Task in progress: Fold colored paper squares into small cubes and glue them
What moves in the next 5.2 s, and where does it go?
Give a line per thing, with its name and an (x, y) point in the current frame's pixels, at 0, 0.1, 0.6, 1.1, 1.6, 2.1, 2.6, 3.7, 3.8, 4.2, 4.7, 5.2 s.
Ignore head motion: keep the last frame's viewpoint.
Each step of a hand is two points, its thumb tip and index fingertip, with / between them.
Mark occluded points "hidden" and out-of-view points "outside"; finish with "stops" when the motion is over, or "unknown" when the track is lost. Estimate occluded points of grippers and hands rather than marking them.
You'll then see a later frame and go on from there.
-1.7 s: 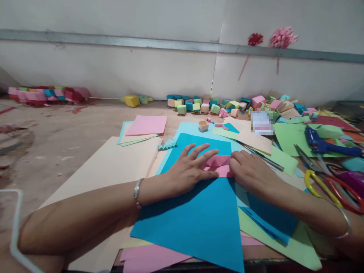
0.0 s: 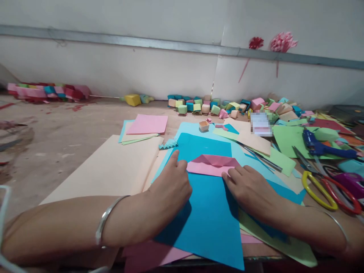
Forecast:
pink origami paper: (213, 166) (213, 165) (214, 165) (211, 165) (213, 162) (194, 137) (190, 152) (202, 163) (203, 161) (201, 160) (205, 162) (203, 165)
left hand: (187, 186)/(178, 200) (188, 180)/(186, 190) (206, 175)/(208, 164) (202, 166)/(202, 173) (202, 163)/(202, 168) (200, 142)/(200, 142) (186, 159)/(193, 143) (194, 166)/(205, 147) (194, 166)/(203, 145) (198, 147)/(199, 146) (195, 138)/(199, 146) (199, 144)/(197, 147)
right hand: (234, 180)/(228, 183) (235, 175)/(230, 178) (229, 171)/(228, 172) (220, 178)/(219, 177) (221, 175)/(224, 173) (204, 147)/(204, 148) (198, 150)/(202, 146) (202, 146)/(205, 146) (202, 145)/(205, 145) (206, 147)/(204, 145) stops

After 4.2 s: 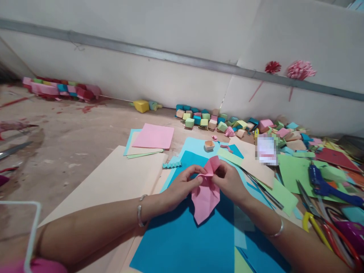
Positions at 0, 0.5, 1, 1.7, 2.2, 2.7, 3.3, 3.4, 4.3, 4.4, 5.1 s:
pink origami paper: (206, 191) (209, 196) (208, 202) (209, 205) (204, 203) (198, 207) (202, 206) (204, 210) (199, 188) (203, 181) (199, 166)
left hand: (205, 179)/(205, 176) (203, 170)/(205, 174) (206, 179)/(203, 177) (209, 177)/(212, 181) (206, 179)/(209, 184) (206, 180)/(208, 181) (206, 172)/(209, 183) (207, 177)/(207, 187) (201, 166)/(210, 182) (203, 169)/(210, 177) (197, 173)/(199, 174)
right hand: (211, 176)/(210, 173) (211, 175)/(206, 173) (210, 178)/(209, 179) (210, 178)/(215, 181) (215, 180)/(205, 184) (207, 181)/(210, 183) (212, 179)/(209, 183) (214, 182)/(210, 186) (213, 179)/(210, 181) (215, 180)/(207, 176) (208, 177)/(203, 177)

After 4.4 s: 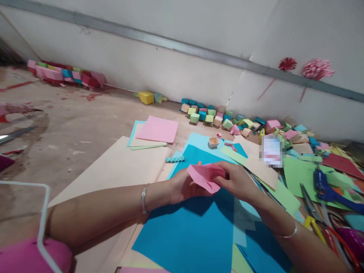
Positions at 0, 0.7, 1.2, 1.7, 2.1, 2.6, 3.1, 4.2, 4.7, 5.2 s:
pink origami paper: (206, 177) (203, 162) (206, 165) (208, 170) (215, 168) (216, 168) (214, 176) (220, 180) stops
left hand: (207, 165)/(213, 174) (201, 169)/(203, 170) (202, 166)/(204, 170) (205, 176)/(209, 175) (212, 183)/(209, 170) (208, 175)/(210, 171) (210, 175)/(207, 168) (214, 180)/(219, 176) (213, 176)/(219, 182) (213, 175)/(218, 180)
right hand: (218, 177)/(210, 173) (211, 173)/(206, 174) (211, 172)/(213, 170) (211, 173)/(213, 170) (213, 169)/(214, 166) (216, 167)/(215, 166) (214, 171)/(211, 171) (214, 179)/(211, 176) (213, 187)/(210, 167) (212, 186)/(209, 166)

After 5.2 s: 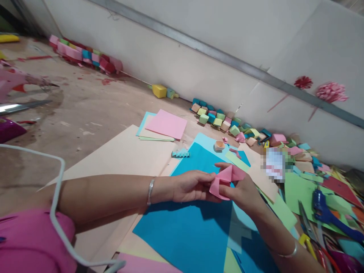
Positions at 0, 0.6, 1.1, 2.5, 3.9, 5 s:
pink origami paper: (224, 183) (219, 187) (222, 183) (222, 189) (221, 183) (218, 176)
left hand: (221, 176)/(224, 183) (223, 188)/(222, 189) (217, 173)/(223, 179) (221, 182)/(227, 182) (219, 173)/(221, 176) (216, 175)/(213, 170)
right hand: (216, 187)/(215, 168) (212, 191)/(212, 168) (220, 187)/(212, 176) (225, 181)/(221, 180) (228, 179)/(228, 175) (226, 175)/(226, 165)

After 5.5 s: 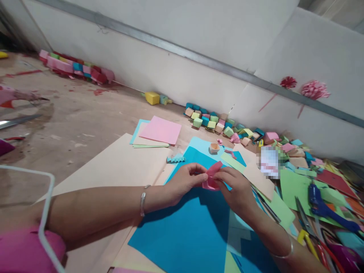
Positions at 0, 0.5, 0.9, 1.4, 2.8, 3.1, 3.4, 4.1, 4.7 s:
pink origami paper: (213, 177) (214, 178) (216, 181) (216, 189) (215, 199) (211, 193) (211, 200) stops
left hand: (212, 177)/(209, 175) (214, 179)/(209, 177) (215, 178)/(209, 178) (213, 178)/(216, 181) (216, 189)/(217, 180) (222, 206)/(223, 190) (222, 219)/(223, 197) (221, 219)/(220, 203) (222, 210)/(224, 199)
right hand: (219, 178)/(213, 181) (216, 177)/(214, 178) (218, 178)/(226, 174) (217, 183)/(217, 183) (225, 193)/(218, 196) (219, 190)/(218, 192) (223, 197)/(220, 200) (217, 203)/(213, 200) (217, 198)/(217, 201)

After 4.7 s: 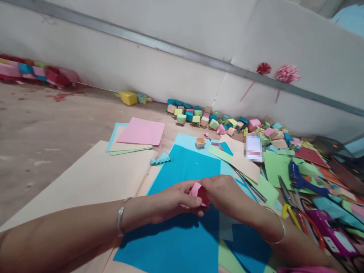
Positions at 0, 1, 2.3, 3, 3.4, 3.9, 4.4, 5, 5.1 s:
pink origami paper: (198, 194) (201, 182) (202, 174) (197, 167) (197, 170) (197, 170) (199, 173) (200, 176) (200, 175)
left hand: (207, 206)/(211, 194) (199, 190)/(206, 171) (199, 174)/(204, 177) (192, 165)/(198, 164) (195, 167)/(201, 167) (196, 169)/(201, 168) (188, 173)/(191, 162) (198, 183)/(203, 181) (199, 183)/(203, 182)
right hand: (206, 192)/(207, 195) (201, 183)/(201, 184) (206, 186)/(202, 181) (207, 169)/(202, 170) (204, 173)/(203, 176) (202, 176)/(202, 178) (204, 173)/(204, 176) (205, 166)/(200, 163) (202, 170)/(198, 169)

